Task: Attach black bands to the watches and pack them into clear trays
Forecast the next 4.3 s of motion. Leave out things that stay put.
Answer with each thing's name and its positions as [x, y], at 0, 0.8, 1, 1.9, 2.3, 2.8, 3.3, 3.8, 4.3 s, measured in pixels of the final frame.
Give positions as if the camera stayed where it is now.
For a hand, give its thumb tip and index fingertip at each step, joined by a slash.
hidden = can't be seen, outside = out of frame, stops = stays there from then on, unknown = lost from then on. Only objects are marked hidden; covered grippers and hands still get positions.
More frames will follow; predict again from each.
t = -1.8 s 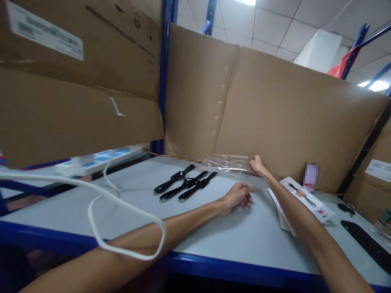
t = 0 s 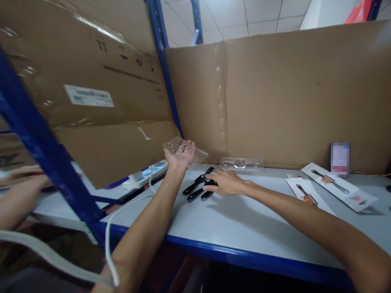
clear plastic tray: [185, 151] [193, 154] [196, 154] [241, 160] [248, 168] [252, 171] [256, 177] [260, 190] [263, 196]
black smartwatch with band: [210, 190] [229, 181] [237, 181] [287, 191] [288, 191] [287, 177] [282, 155] [269, 183] [272, 188]
black smartwatch with band: [203, 188] [206, 194] [215, 198] [282, 196] stops
black smartwatch with band: [199, 179] [203, 187] [216, 184] [281, 189] stops
left hand: [162, 149]/[182, 140] [167, 150]/[193, 141] [169, 150]/[196, 141] [235, 154]/[243, 154] [244, 157]/[253, 158] [246, 158]/[258, 162] [253, 161]/[267, 170] [265, 170]/[279, 183] [273, 194]/[280, 190]
right hand: [204, 190]/[206, 179] [195, 191]/[200, 188] [205, 195]/[211, 193] [286, 176]/[289, 180] [287, 200]/[297, 204] [296, 182]/[297, 184] [294, 159]/[299, 166] [283, 179]/[287, 174] [282, 179]/[285, 174]

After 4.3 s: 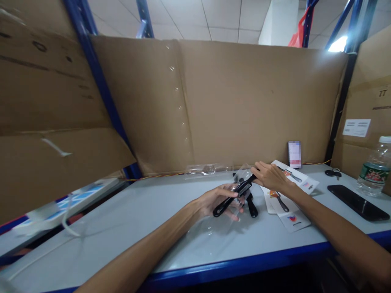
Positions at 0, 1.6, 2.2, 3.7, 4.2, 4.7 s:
clear plastic tray: [231, 199] [227, 185] [225, 191] [205, 179] [199, 178] [199, 178]
black smartwatch with band: [241, 190] [239, 166] [229, 188] [201, 176] [197, 177] [198, 177]
flat white watch box: [280, 201] [280, 201] [280, 201] [278, 190] [252, 192] [250, 196]
left hand: [240, 196]/[247, 191] [217, 168]/[226, 167] [225, 175]/[237, 178] [192, 166]/[200, 168] [187, 169]/[195, 171] [187, 168]/[195, 170]
right hand: [250, 179]/[253, 173] [248, 174]/[250, 172] [230, 201]/[229, 196] [268, 188]/[269, 184] [248, 193]/[245, 190] [244, 199]/[244, 198]

